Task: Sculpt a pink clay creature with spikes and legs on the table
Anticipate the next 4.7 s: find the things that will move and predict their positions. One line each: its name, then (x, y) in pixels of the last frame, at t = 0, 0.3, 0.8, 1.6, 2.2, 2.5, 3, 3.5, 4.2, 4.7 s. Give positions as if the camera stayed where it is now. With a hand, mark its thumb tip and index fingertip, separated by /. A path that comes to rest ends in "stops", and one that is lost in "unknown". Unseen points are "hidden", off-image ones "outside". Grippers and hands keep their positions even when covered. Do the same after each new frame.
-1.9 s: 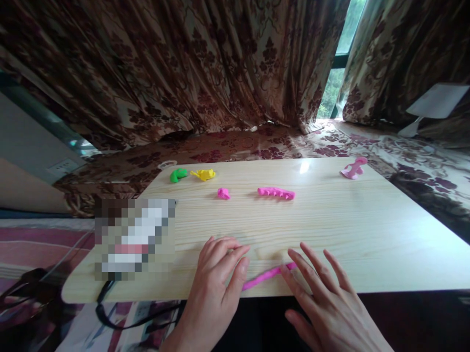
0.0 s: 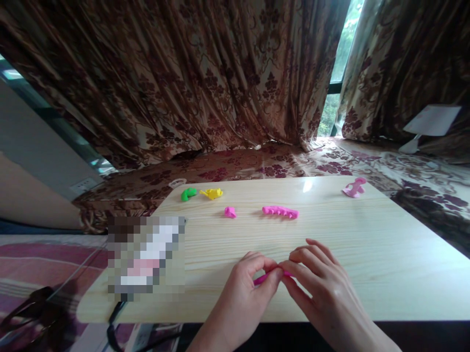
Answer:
thin pink clay strip: (279, 275) (291, 273) (302, 252) (294, 272) (311, 292) (298, 282) (294, 286) (294, 290) (295, 293) (286, 282)
thin pink clay strip: hidden hidden (248, 255) (242, 253) (242, 253) (242, 253) (242, 253) (242, 253) (240, 254) (238, 254)
left hand: (281, 269)/(284, 277) (280, 265)/(283, 283) (256, 254)/(258, 249) (275, 280)/(282, 277) (290, 298)/(298, 292) (281, 287)/(287, 287) (282, 293)/(288, 289) (279, 299)/(287, 296) (261, 281)/(260, 269) (244, 259)/(238, 250)
right hand: (290, 275)/(281, 275) (288, 274)/(282, 284) (306, 251)/(295, 246) (303, 273)/(300, 287) (303, 295)/(304, 296) (305, 288)/(299, 287) (307, 292)/(299, 293) (317, 290)/(310, 292) (315, 297)/(308, 296) (305, 291)/(296, 286)

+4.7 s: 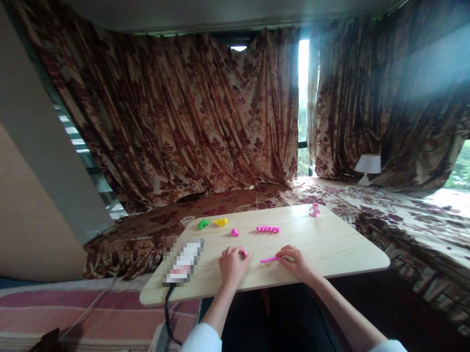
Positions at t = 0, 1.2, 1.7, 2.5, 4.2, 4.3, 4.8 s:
thin pink clay strip: (270, 260) (267, 271) (267, 271) (268, 271) (215, 268) (219, 265) (266, 269)
thin pink clay strip: (243, 253) (266, 259) (266, 268) stops
left hand: (247, 254)/(243, 251) (256, 255)/(260, 255) (259, 262)/(261, 266) (260, 274)/(262, 274) (214, 260)/(222, 260) (218, 259)/(223, 258) (268, 266)/(272, 265)
right hand: (279, 260)/(275, 261) (272, 258)/(268, 259) (276, 252)/(269, 252) (281, 269)/(273, 265) unknown

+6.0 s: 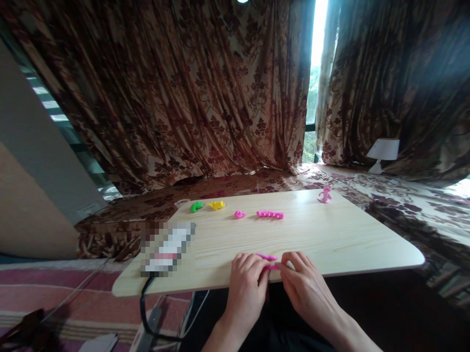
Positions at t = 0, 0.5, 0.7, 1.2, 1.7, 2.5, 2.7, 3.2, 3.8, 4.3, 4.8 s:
left hand: (268, 266)/(275, 267) (266, 283)/(275, 266) (265, 279)/(276, 268) (263, 270)/(273, 269) (263, 272)/(274, 268) (266, 271)/(277, 262) (267, 271)/(279, 261) (267, 271)/(276, 268) (260, 273)/(267, 273) (263, 273)/(268, 270) (254, 261)/(257, 262)
right hand: (285, 273)/(273, 270) (282, 290)/(267, 269) (284, 290)/(269, 269) (295, 281)/(279, 265) (285, 283)/(274, 273) (289, 277)/(282, 259) (291, 285)/(282, 267) (291, 284)/(282, 267) (278, 284)/(267, 271) (275, 288)/(266, 271) (273, 251)/(271, 254)

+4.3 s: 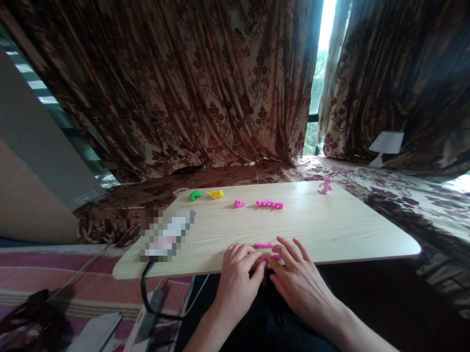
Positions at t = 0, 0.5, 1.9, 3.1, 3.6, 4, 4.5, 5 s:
spiky pink clay body: (269, 204) (269, 204) (269, 204) (269, 204) (269, 204) (269, 204) (262, 207) (260, 242)
thin pink clay strip: (270, 258) (265, 252) (271, 249) (273, 250) (269, 247) (255, 246) (246, 250) (231, 254)
thin pink clay strip: (264, 245) (264, 245) (256, 233) (244, 233) (244, 233) (244, 233) (244, 233) hidden
left hand: (261, 261)/(266, 259) (252, 250)/(256, 251) (254, 236)/(255, 241) (266, 251)/(272, 253) (266, 248)/(270, 249) (250, 241)/(254, 237) (243, 239)/(241, 232) (244, 242)/(243, 233)
right hand: (273, 276)/(264, 260) (272, 241)/(270, 244) (280, 250)/(275, 252) (298, 265)/(273, 249) (280, 248)/(274, 250) (268, 197)/(267, 193) (258, 204)/(258, 201) (269, 223)/(261, 219)

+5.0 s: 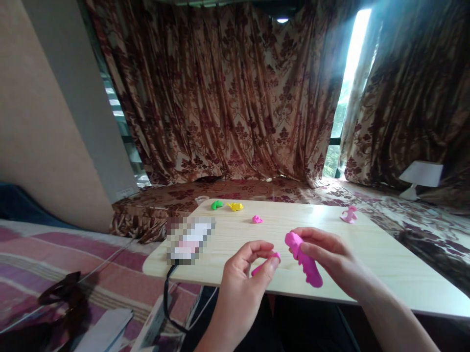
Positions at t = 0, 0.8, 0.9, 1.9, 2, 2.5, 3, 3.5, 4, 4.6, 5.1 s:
spiky pink clay body: (304, 259) (293, 263) (295, 261) (296, 262) (297, 262) (296, 261) (292, 257) (321, 251) (323, 254) (308, 251) (302, 252)
thin pink clay strip: (263, 267) (274, 258) (270, 259) (271, 256) (270, 256) (269, 265) (267, 274) (296, 251) (296, 254) (287, 250) hidden
thin pink clay strip: hidden hidden hidden hidden hidden hidden hidden (267, 251) (279, 250) (270, 252) (273, 252)
left hand: (276, 257)/(274, 248) (271, 256)/(276, 249) (270, 254)/(277, 248) (276, 260)/(282, 249) (276, 259)/(283, 248) (276, 256)/(284, 251) (275, 251)/(282, 259) (265, 242)/(268, 245) (279, 250)/(283, 253) (285, 251)/(286, 256) (285, 248)/(286, 257)
right hand: (302, 243)/(291, 238) (289, 257)/(282, 248) (288, 257)/(282, 246) (285, 256)/(278, 244) (285, 257)/(278, 245) (286, 257)/(277, 248) (284, 258)/(274, 247) (312, 243)/(305, 235) (312, 244)/(304, 237) (301, 249)/(291, 239) (297, 253)/(286, 243)

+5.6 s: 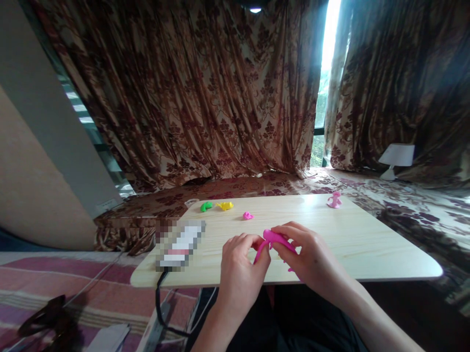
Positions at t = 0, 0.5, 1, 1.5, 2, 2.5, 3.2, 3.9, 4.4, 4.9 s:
spiky pink clay body: (282, 243) (284, 254) (282, 223) (280, 233) stops
small pink clay lump: (248, 216) (248, 216) (248, 216) (248, 216) (248, 216) (248, 216) (248, 216) (251, 241) (271, 285) (277, 289)
thin pink clay strip: hidden hidden (266, 237) (269, 249) (266, 250) (266, 246) stops
thin pink clay strip: (259, 251) (256, 251) (260, 246) (264, 242) (262, 243) (263, 240) (263, 241) hidden hidden hidden
left hand: (264, 246)/(266, 247) (264, 245)/(265, 246) (247, 240)/(251, 237) (262, 247)/(265, 240) (262, 245)/(264, 243) (256, 247)/(259, 245) (250, 243)/(253, 242) (254, 240)/(254, 232) (276, 279)/(274, 273) (283, 284)/(275, 289)
right hand: (278, 243)/(269, 239) (275, 244)/(272, 249) (276, 223)/(270, 218) (276, 234)/(268, 232) (274, 235)/(266, 234) (274, 233)/(268, 231) (290, 225)/(285, 222) (299, 268)/(291, 252) (279, 296)/(266, 274) (281, 292)/(281, 299)

